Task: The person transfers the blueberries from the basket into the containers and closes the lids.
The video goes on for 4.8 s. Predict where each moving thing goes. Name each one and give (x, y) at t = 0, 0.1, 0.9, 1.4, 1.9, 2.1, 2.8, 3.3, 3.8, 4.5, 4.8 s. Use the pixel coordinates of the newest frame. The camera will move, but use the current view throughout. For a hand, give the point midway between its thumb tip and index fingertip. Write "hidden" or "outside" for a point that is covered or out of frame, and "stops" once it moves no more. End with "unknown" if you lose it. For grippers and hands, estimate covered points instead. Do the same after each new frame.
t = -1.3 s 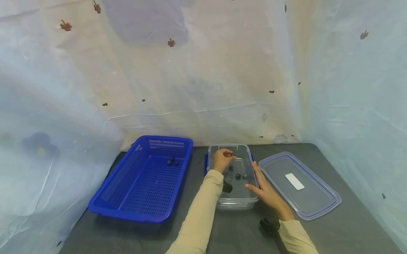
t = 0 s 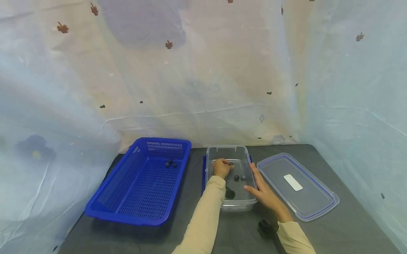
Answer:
left hand: (230, 165) (230, 163) (230, 147) (221, 140) (204, 135) (193, 134) (160, 139) (160, 147) (161, 156) (164, 165) (165, 166)
right hand: (246, 176) (246, 176) (246, 176) (246, 176) (247, 176) (246, 176) (247, 181) stops

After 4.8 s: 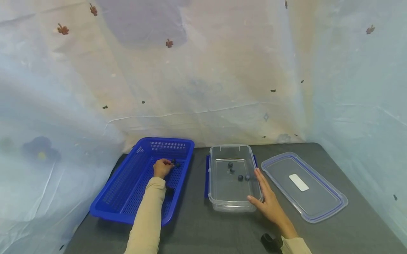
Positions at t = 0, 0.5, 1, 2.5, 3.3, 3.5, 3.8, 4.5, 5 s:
dark blueberry: (172, 164) (172, 159) (171, 149) (232, 175) (234, 190) (234, 191) (233, 192) stops
left hand: (168, 166) (167, 159) (167, 150) (232, 177) (233, 195) (232, 196) (232, 195) (236, 179) (219, 158)

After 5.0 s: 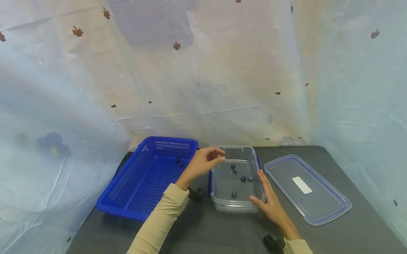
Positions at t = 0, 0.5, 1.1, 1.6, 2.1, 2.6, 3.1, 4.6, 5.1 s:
dark blueberry: (182, 164) (182, 164) (182, 164) (182, 164) (182, 164) (182, 164) (180, 165) (181, 144) (194, 140)
left hand: (222, 157) (194, 142) (179, 144) (176, 152) (178, 161) (179, 164) (176, 166) (178, 144) (191, 141)

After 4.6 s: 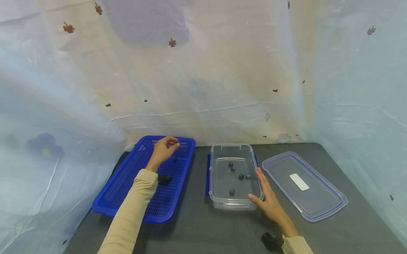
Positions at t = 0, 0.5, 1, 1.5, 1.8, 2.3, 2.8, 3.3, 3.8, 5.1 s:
dark blueberry: (178, 143) (191, 139) (211, 134) (227, 140) (234, 144) (242, 151) (240, 156) (243, 165) (242, 169) (246, 173)
left hand: (175, 144) (189, 140) (208, 135) (225, 140) (231, 144) (240, 151) (238, 157) (241, 166) (239, 170) (238, 153)

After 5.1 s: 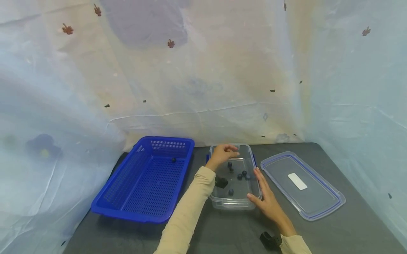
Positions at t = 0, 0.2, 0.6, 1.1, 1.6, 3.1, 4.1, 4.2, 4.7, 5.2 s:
dark blueberry: (174, 159) (174, 159) (174, 159) (174, 159) (174, 159) (174, 159) (174, 159) (174, 159) (173, 155) (173, 147)
left hand: (236, 152) (233, 148) (225, 142) (203, 135) (180, 134) (170, 157) (170, 161) (169, 161) (169, 157) (168, 149)

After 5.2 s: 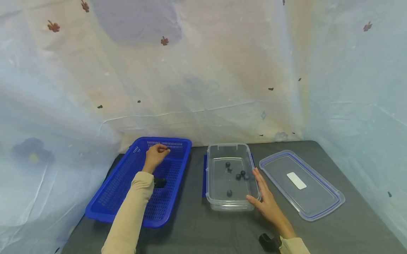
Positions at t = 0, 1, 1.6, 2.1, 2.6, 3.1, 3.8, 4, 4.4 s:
dark blueberry: (169, 149) (175, 144) (189, 141) (208, 139) (223, 141) (234, 145) (239, 155) (241, 158) (240, 163)
left hand: (165, 150) (173, 145) (187, 141) (206, 140) (221, 142) (232, 147) (237, 156) (238, 160) (238, 165)

